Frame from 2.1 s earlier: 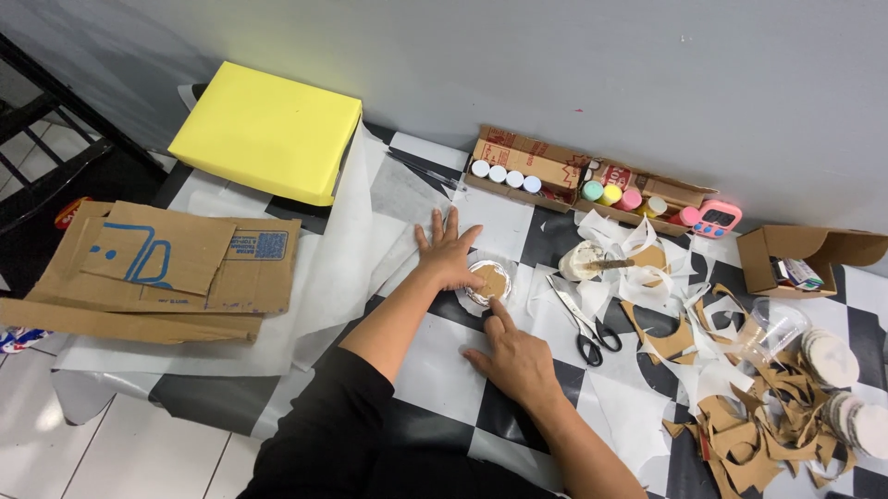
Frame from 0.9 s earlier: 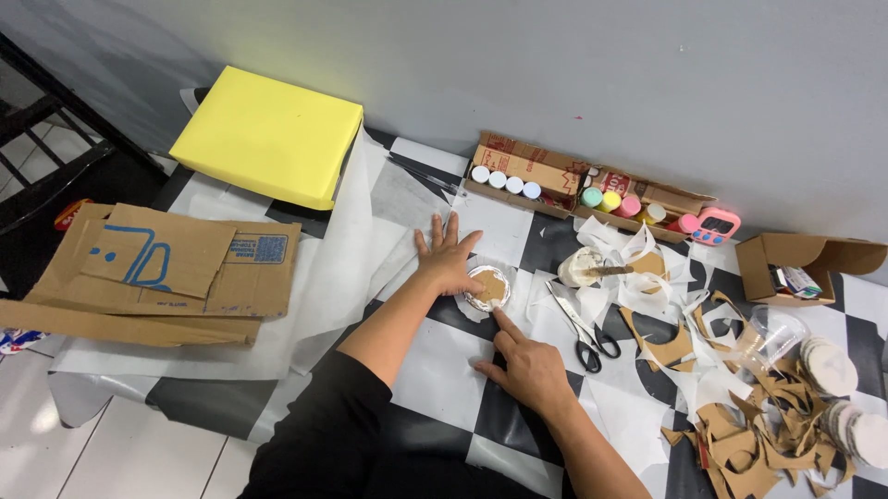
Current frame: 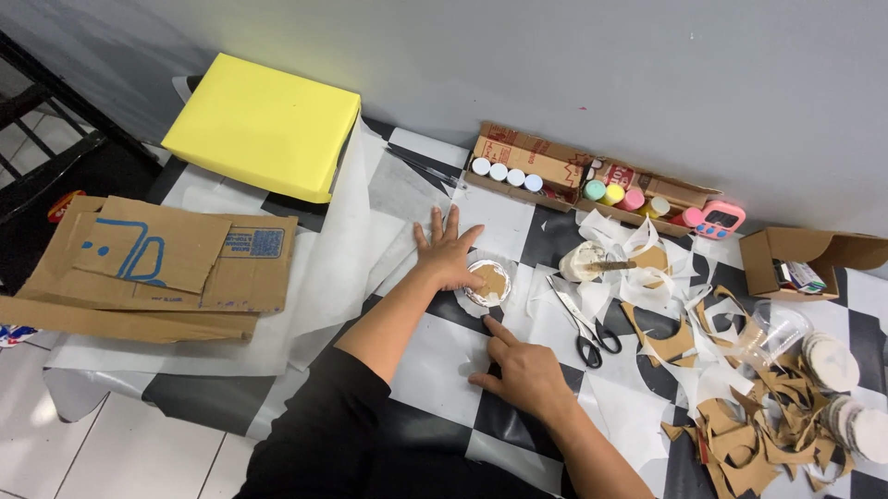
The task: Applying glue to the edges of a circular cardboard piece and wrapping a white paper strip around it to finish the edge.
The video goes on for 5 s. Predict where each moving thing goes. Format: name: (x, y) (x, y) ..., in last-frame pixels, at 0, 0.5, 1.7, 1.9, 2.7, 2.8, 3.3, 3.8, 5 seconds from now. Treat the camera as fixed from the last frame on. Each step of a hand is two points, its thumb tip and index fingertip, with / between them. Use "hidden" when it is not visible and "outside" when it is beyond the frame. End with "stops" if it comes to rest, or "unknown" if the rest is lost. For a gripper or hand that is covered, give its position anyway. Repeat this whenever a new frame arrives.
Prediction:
right hand: (473, 378)/(502, 362) (463, 368)/(495, 353) (488, 365)/(513, 348) (486, 364)/(511, 349) (484, 352)/(509, 338) (486, 350)/(509, 337) (476, 354)/(500, 343) (486, 340)/(507, 331) (469, 343)/(486, 298)

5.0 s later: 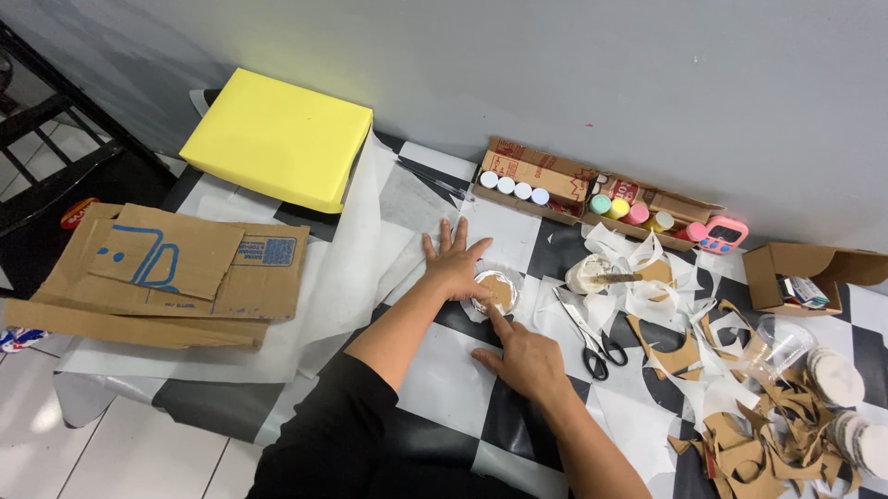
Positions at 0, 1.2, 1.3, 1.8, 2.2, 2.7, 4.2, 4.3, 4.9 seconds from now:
left hand: (486, 295)/(488, 239) (486, 295)/(489, 239) (486, 296)/(489, 239) (485, 296)/(488, 240) (483, 295)/(487, 240) (485, 296)/(488, 240) (486, 295)/(489, 240) (485, 295)/(490, 240) (482, 270)/(486, 244)
right hand: (476, 353)/(492, 309) (502, 342)/(514, 304) (502, 345)/(511, 309) (485, 351)/(497, 312) (512, 341)/(523, 318) (510, 341)/(520, 315) (511, 308)/(510, 306) stops

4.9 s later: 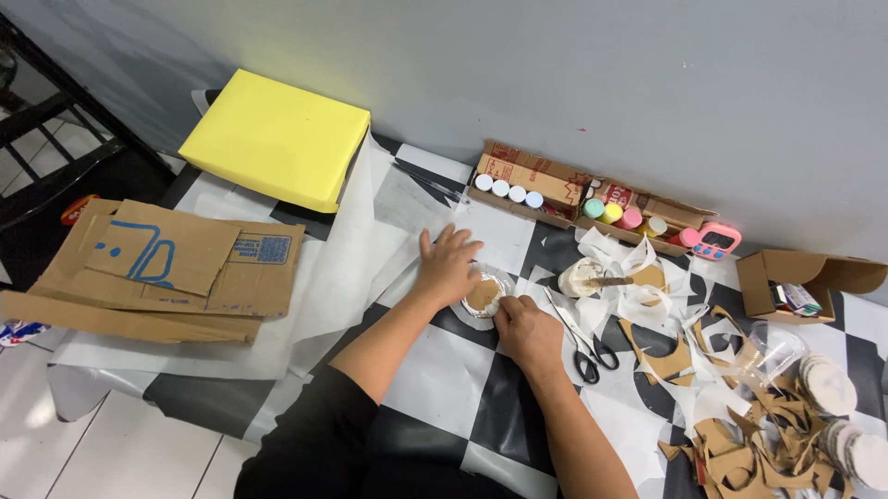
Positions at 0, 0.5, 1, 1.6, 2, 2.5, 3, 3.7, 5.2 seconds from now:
left hand: (476, 272)/(481, 246) (449, 279)/(450, 278) (424, 281)/(436, 276) (443, 305)/(462, 287) (447, 310)/(463, 287) (455, 307)/(466, 285) (442, 296)/(457, 274) (449, 324)/(459, 299) (466, 306)/(467, 296)

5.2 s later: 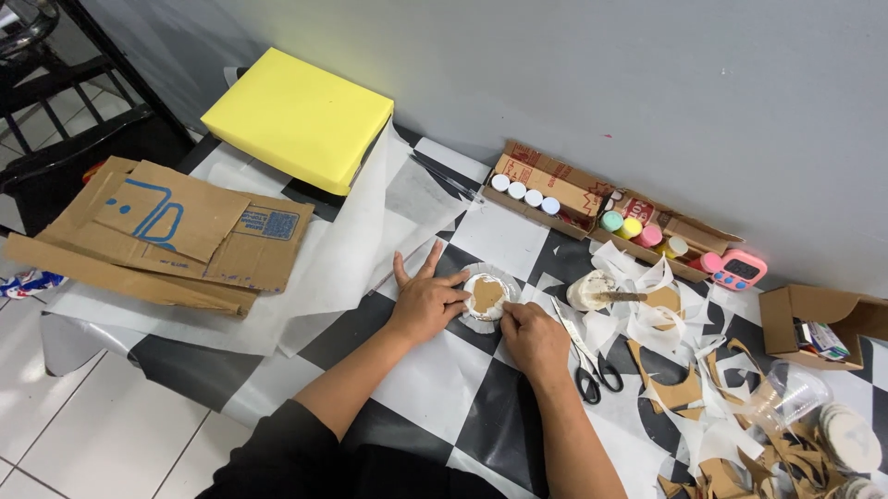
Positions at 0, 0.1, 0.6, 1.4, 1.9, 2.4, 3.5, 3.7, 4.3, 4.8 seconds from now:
cardboard circle with white paper edging: (486, 295) (486, 295) (486, 296) (486, 293) (485, 293) (486, 293) (494, 268) (498, 260) (511, 248) (507, 247)
left hand: (467, 305)/(469, 295) (467, 305)/(469, 295) (471, 305)/(474, 297) (448, 313)/(461, 295) (461, 313)/(470, 298) (437, 277)/(435, 270) (468, 271)/(468, 267) (474, 263)/(469, 261) (493, 250)/(495, 245) (491, 252)/(493, 252)
right hand: (508, 315)/(505, 308) (509, 315)/(504, 307) (509, 316)/(505, 308) (509, 313)/(505, 305) (507, 313)/(504, 307) (506, 314)/(503, 306) (533, 309)/(537, 296) (542, 300)/(543, 289) (528, 261)/(523, 266) (520, 258)/(518, 265)

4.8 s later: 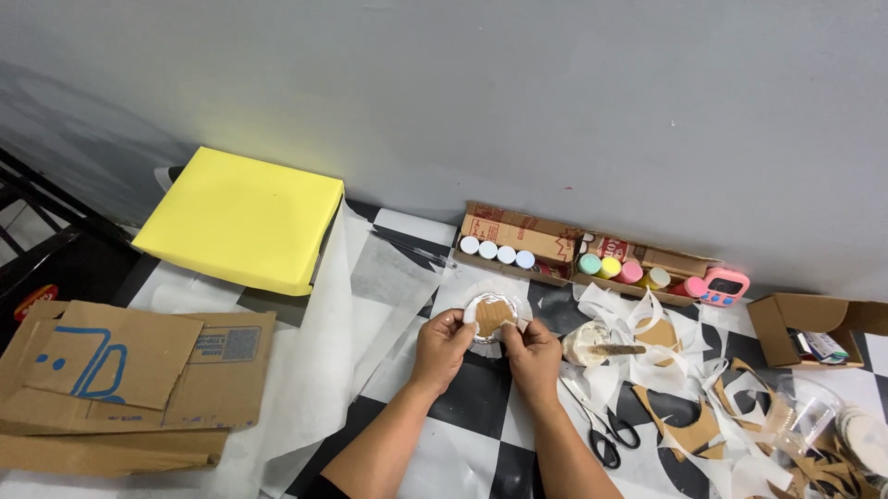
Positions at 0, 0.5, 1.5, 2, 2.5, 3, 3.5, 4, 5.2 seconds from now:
cardboard circle with white paper edging: (491, 316) (508, 315) (502, 313) (507, 309) (512, 307) (507, 308) (500, 311) (514, 304) (499, 313)
left hand: (475, 326)/(478, 325) (458, 313)/(479, 309) (481, 326)/(469, 297) (469, 317)/(466, 288) (483, 326)/(472, 292) (481, 323)/(467, 289) (473, 324)/(441, 283) (467, 320)/(452, 283) (477, 326)/(461, 287)
right hand: (507, 324)/(507, 332) (520, 326)/(522, 336) (514, 327)/(516, 338) (517, 324)/(519, 338) (520, 322)/(525, 331) (516, 323)/(519, 332) (505, 328)/(509, 344) (518, 323)/(523, 334) (500, 332)/(504, 350)

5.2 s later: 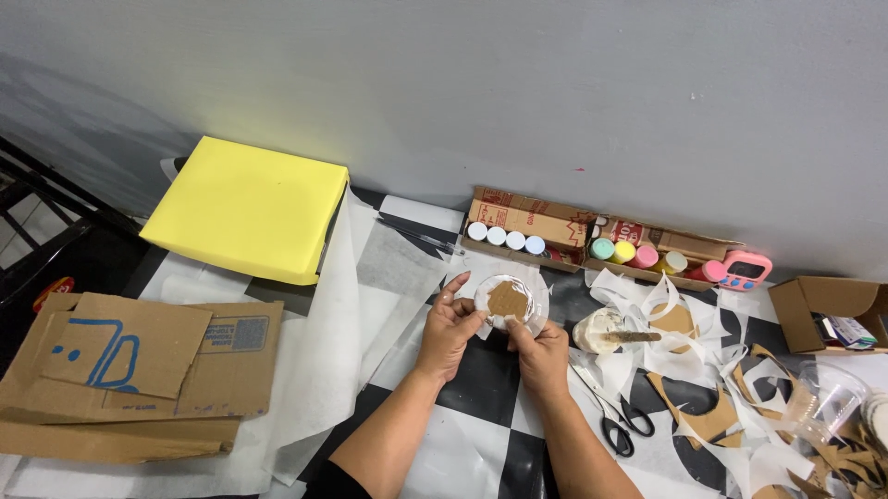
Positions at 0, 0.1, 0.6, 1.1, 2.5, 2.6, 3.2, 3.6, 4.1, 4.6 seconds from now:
left hand: (486, 315)/(469, 275) (488, 312)/(472, 271) (495, 317)/(477, 275) (489, 316)/(470, 273) (491, 319)/(471, 273) (489, 318)/(471, 272) (496, 322)/(473, 274) (495, 322)/(475, 271) (487, 312)/(451, 262) (495, 315)/(483, 278)

